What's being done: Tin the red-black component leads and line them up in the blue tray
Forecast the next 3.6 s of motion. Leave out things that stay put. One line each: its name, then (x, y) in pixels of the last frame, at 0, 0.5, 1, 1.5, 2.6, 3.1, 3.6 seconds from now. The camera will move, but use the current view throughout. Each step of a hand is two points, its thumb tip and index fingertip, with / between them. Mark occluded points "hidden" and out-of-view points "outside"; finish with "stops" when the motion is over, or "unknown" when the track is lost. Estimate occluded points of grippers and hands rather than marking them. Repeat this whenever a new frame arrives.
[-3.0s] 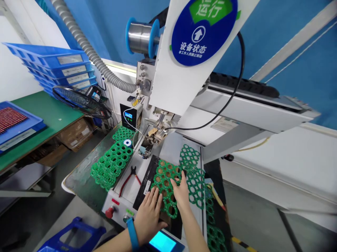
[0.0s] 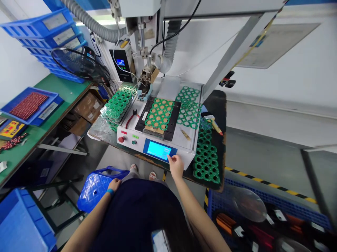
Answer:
right hand: (168, 155)/(170, 157) (170, 151)/(172, 155) (170, 150)/(172, 154) (170, 150)/(172, 155) (170, 154)/(171, 157) (167, 157)/(170, 162) (165, 161)/(167, 163)

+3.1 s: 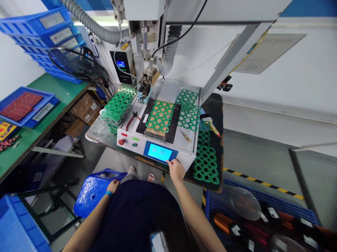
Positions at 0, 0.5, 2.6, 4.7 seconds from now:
right hand: (168, 160)/(170, 164) (165, 163)/(167, 166) (168, 159)/(170, 162) (169, 152)/(172, 156)

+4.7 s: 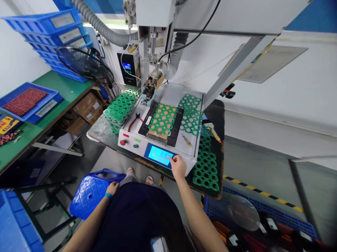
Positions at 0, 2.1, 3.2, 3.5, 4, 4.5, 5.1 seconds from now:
right hand: (170, 156)/(172, 159) (165, 166)/(166, 173) (156, 164)/(156, 167) (156, 161)/(155, 165) (154, 163)/(154, 166) (152, 177)/(150, 180) (156, 165)/(141, 176)

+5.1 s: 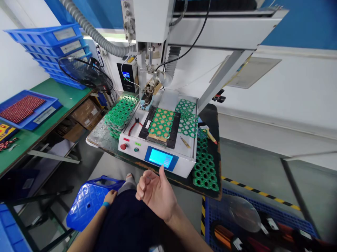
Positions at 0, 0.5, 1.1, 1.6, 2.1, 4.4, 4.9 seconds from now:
left hand: (120, 192)/(118, 193) (120, 193)/(118, 194) (128, 197)/(130, 183) outside/(161, 210) outside/(162, 222) outside/(171, 235) (171, 248)/(166, 203)
right hand: (159, 165)/(145, 175) (159, 171)/(156, 198) (155, 171)/(152, 194) (153, 176)/(150, 198) (152, 179)/(150, 204) (152, 186)/(156, 211) (146, 200)/(144, 209)

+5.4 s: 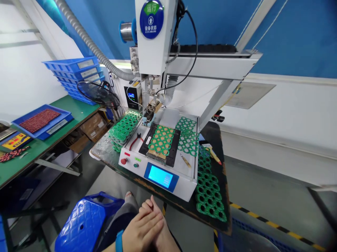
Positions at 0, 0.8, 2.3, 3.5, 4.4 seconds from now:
small wooden-handled brush: (186, 161) (186, 161) (173, 156) (185, 155) hidden
left hand: (156, 238)/(163, 222) (142, 200)/(149, 191) (134, 183)/(137, 180) (136, 183)/(140, 180) (134, 184)/(138, 181)

